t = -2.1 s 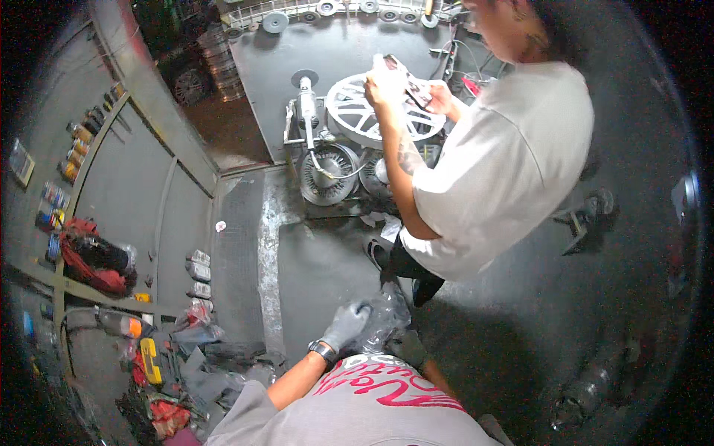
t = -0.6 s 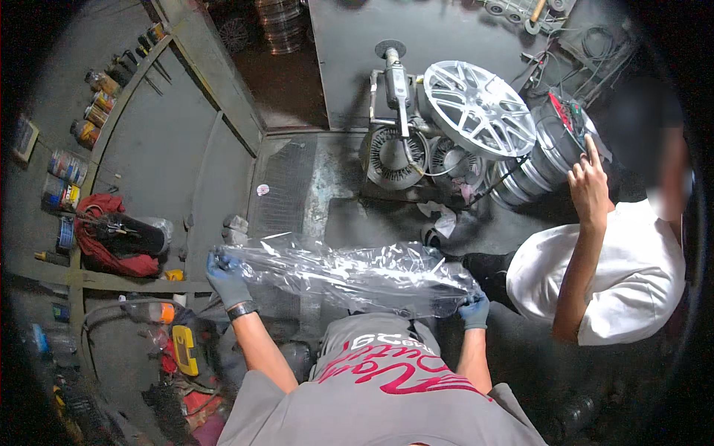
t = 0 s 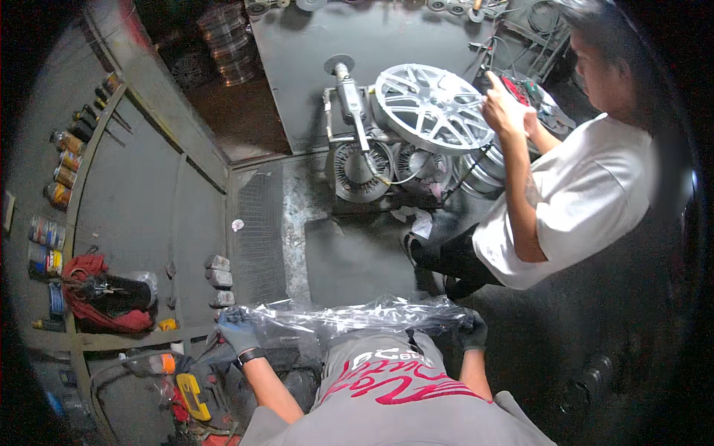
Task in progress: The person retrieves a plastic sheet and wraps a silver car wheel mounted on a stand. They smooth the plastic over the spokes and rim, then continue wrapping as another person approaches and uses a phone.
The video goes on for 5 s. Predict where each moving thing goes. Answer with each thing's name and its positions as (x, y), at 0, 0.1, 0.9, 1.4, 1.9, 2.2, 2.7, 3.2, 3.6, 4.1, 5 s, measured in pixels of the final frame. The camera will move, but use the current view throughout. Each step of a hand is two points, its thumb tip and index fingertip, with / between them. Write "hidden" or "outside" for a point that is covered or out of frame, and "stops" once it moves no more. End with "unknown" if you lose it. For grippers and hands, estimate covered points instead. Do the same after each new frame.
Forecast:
clear plastic sheet: (351, 318) (358, 318) (389, 330) (400, 343) (388, 343) (374, 335) (362, 328) (363, 321) (361, 326) (353, 327) (346, 327)
left hand: (222, 310)/(226, 313) (231, 307)/(235, 308) (273, 315)/(277, 316) (302, 341)/(308, 342) (292, 334)/(298, 336) (283, 324)/(287, 326) (273, 297)/(276, 296) (276, 294)/(279, 294) (274, 293)/(276, 293) (263, 293)/(266, 293) (251, 302)/(255, 303)
right hand: (473, 316)/(469, 320) (480, 322)/(475, 325) (501, 344)/(493, 346) (489, 340)/(480, 343) (470, 341)/(461, 343) (456, 343)/(446, 345) (436, 355)/(427, 355) (417, 366)/(422, 363) (419, 368)/(421, 366) (421, 367)/(417, 365) (420, 360)/(417, 359)

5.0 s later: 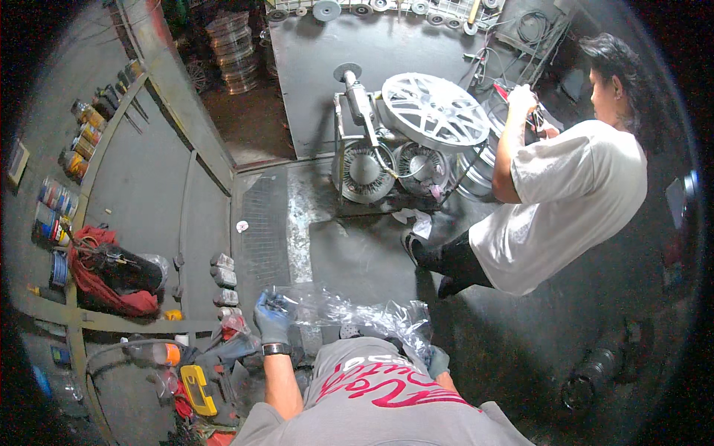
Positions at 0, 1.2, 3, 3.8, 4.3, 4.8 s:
clear plastic sheet: (357, 317) (356, 313) (355, 312) (349, 269) (359, 194) (390, 144)
left hand: (264, 292)/(268, 291) (259, 292)/(262, 290) (257, 287)/(260, 284) (222, 210)/(232, 202) (187, 175)/(197, 161) (272, 69)/(292, 54)
right hand: (428, 350)/(425, 350) (428, 345)/(424, 347) (424, 345)/(418, 347) (462, 268)/(459, 267) (483, 197)/(482, 191) (482, 176)/(484, 172)

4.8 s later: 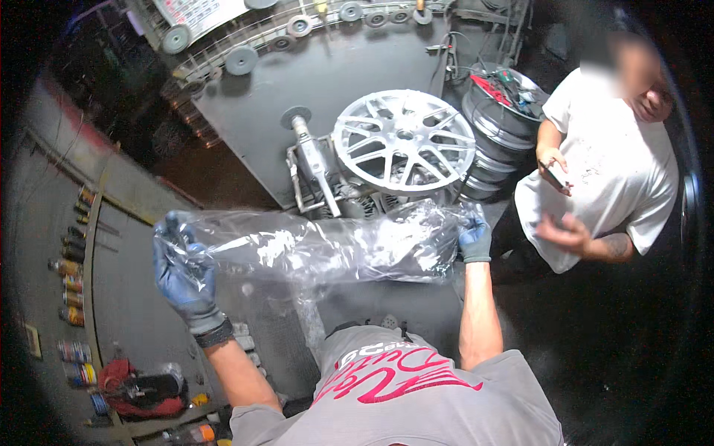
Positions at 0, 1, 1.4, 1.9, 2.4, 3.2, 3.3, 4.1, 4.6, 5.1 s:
clear plastic sheet: (329, 248) (442, 160) (429, 202) (412, 167) (409, 135) (397, 150) (398, 155) (403, 155) (403, 143) (405, 148)
left hand: (154, 245)/(160, 220) (421, 193)/(444, 195) (402, 249)/(417, 248) (341, 183)/(352, 191) (337, 145)/(340, 144) (325, 128)/(327, 132) (327, 131)/(329, 134) (335, 134)/(339, 137) (326, 142)/(328, 142) (326, 156)/(327, 152)
right hand: (474, 211)/(475, 203) (430, 202)/(419, 190) (462, 192)/(454, 176) (452, 119)/(450, 112) (431, 96)/(432, 96) (407, 98)/(407, 99) (409, 103)/(409, 105) (445, 110)/(446, 113) (458, 128)/(468, 140) (479, 125)/(475, 131)

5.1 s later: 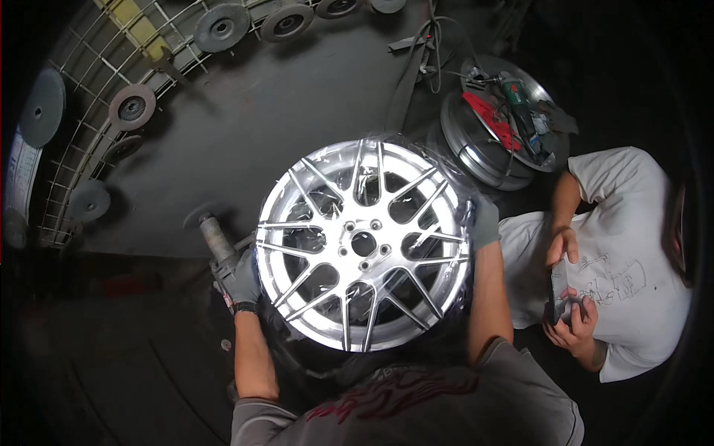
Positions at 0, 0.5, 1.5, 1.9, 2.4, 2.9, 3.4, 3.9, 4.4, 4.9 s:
clear plastic sheet: (364, 245) (364, 248) (366, 259) (368, 255) (366, 262) (365, 257) (368, 249) (371, 245) (367, 249) (366, 253)
left hand: (258, 263)/(257, 251) (261, 260)/(258, 246) (265, 281)/(271, 282) (267, 276)/(272, 278) (259, 267)/(253, 262) (263, 273)/(261, 271) (362, 351)/(361, 346) (377, 334)/(379, 331) (387, 333)/(386, 330) (385, 358)/(379, 354)
right hand: (472, 190)/(465, 196) (472, 215)/(468, 214) (466, 290)/(458, 288) (446, 320)/(445, 317) (450, 326)/(432, 324) (411, 346)/(412, 345) (409, 338)/(413, 336) (402, 348)/(402, 346) (387, 345)/(394, 338) (383, 338)/(389, 335)

